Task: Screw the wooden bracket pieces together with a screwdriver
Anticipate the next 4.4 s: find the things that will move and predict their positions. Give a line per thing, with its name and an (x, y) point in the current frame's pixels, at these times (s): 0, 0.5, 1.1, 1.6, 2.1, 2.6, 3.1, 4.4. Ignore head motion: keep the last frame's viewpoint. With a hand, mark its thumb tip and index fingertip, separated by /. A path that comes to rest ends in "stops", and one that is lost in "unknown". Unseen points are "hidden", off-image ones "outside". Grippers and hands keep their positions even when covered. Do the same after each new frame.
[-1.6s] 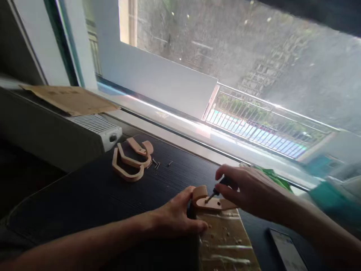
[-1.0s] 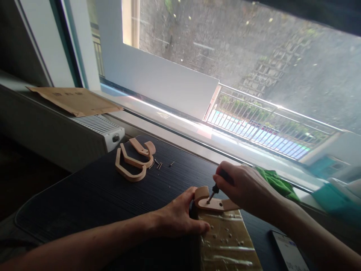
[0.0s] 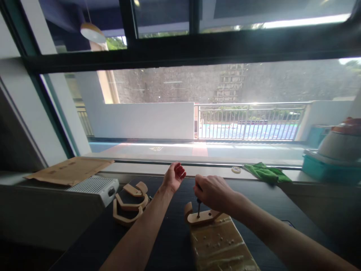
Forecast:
black-handled screwdriver: (199, 200) (201, 199) (189, 197) (193, 195) (189, 198) (187, 200) (187, 199) (192, 195)
curved wooden hook bracket: (204, 216) (204, 214) (196, 211) stops
left hand: (178, 161)/(182, 161) (189, 212)/(194, 203) (191, 222)/(191, 209) (192, 220)/(190, 211) stops
right hand: (195, 186)/(199, 187) (198, 188)/(201, 189) (186, 192)/(192, 194) (191, 184)/(195, 187) (188, 193)/(191, 195) (187, 195)/(193, 199) (186, 193)/(193, 195) (190, 186)/(195, 191)

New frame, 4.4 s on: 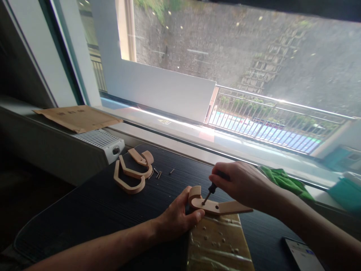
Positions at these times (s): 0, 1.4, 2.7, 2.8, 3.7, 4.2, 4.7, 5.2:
black-handled screwdriver: (213, 187) (211, 188) (210, 190) (210, 190) (211, 194) (211, 191) (229, 194) (227, 195)
right hand: (213, 177)/(216, 184) (210, 177)/(214, 183) (209, 179)/(212, 183) (210, 177)/(213, 183) (213, 187)/(216, 194) (211, 180)/(214, 187) (231, 184)/(235, 193) (233, 191)/(230, 197)

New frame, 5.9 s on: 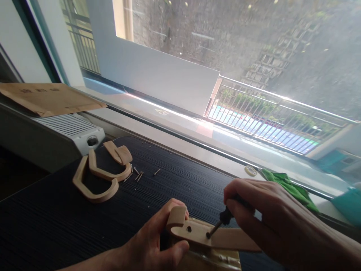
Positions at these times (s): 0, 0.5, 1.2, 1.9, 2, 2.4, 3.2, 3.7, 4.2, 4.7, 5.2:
black-handled screwdriver: (226, 216) (224, 214) (223, 215) (222, 216) (223, 211) (223, 213) (221, 218) (224, 222) (225, 218) (225, 220) (220, 231)
right hand: (233, 206)/(236, 218) (232, 205)/(231, 214) (230, 208)/(234, 216) (232, 209)/(231, 219) (230, 201)/(228, 211) (228, 200)/(226, 209) (231, 217)/(226, 219) (233, 218)/(238, 223) (226, 202)/(243, 221) (226, 207)/(233, 219) (233, 242)/(231, 248)

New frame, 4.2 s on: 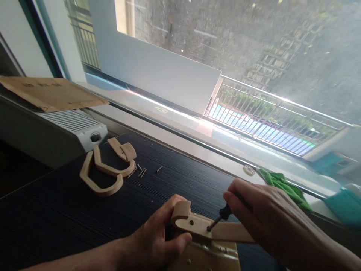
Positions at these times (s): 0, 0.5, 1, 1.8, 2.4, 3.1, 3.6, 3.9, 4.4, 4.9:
black-handled screwdriver: (226, 212) (226, 214) (222, 223) (210, 210) (203, 211) (200, 208) (204, 203) (197, 220) (208, 208) (204, 213)
right hand: (227, 198)/(242, 215) (227, 202)/(233, 213) (233, 232)/(231, 237) (218, 201)/(218, 207) (207, 201)/(212, 213) (201, 188)/(209, 201) (204, 182)/(212, 195) (201, 214)/(205, 222) (209, 190)/(217, 200) (204, 198)/(209, 202)

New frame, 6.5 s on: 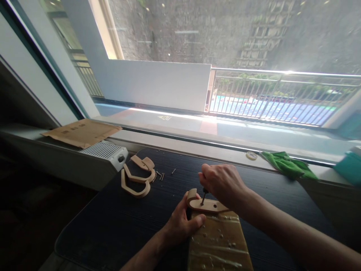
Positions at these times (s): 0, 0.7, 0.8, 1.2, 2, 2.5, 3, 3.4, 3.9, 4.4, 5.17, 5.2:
black-handled screwdriver: (205, 190) (205, 193) (206, 194) (203, 202) (202, 202) (204, 197) (203, 195) (203, 200) (204, 190) (202, 196) (201, 201) (201, 201)
right hand: (202, 172)/(207, 179) (204, 183)/(208, 186) (204, 181)/(209, 185) (203, 199)/(210, 205) (202, 197)/(206, 201) (203, 184)/(212, 189) (202, 187)/(208, 191) (203, 189)/(211, 195) (200, 176)/(208, 184) (206, 195)/(207, 199) (203, 197)/(209, 203) (203, 196)/(209, 203)

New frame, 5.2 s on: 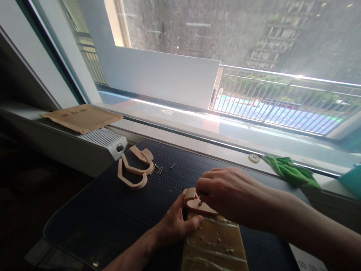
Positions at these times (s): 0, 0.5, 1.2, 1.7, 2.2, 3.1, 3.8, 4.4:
black-handled screwdriver: (201, 200) (203, 196) (212, 200) (231, 210) (233, 214) (236, 221) (216, 203) (204, 200)
curved wooden hook bracket: (206, 209) (208, 205) (208, 208) (219, 205) (213, 209) (200, 217) (198, 193) (194, 193)
tape-wrapped brown block: (214, 245) (214, 245) (214, 247) (228, 250) (228, 227) (228, 186) (215, 171) (209, 169)
left hand: (199, 218)/(200, 198) (198, 219)/(198, 199) (198, 222)/(197, 197) (213, 236)/(204, 200) unknown
right hand: (204, 196)/(210, 203) (203, 187)/(210, 190) (212, 195)/(211, 200) (235, 209)/(228, 211) unknown

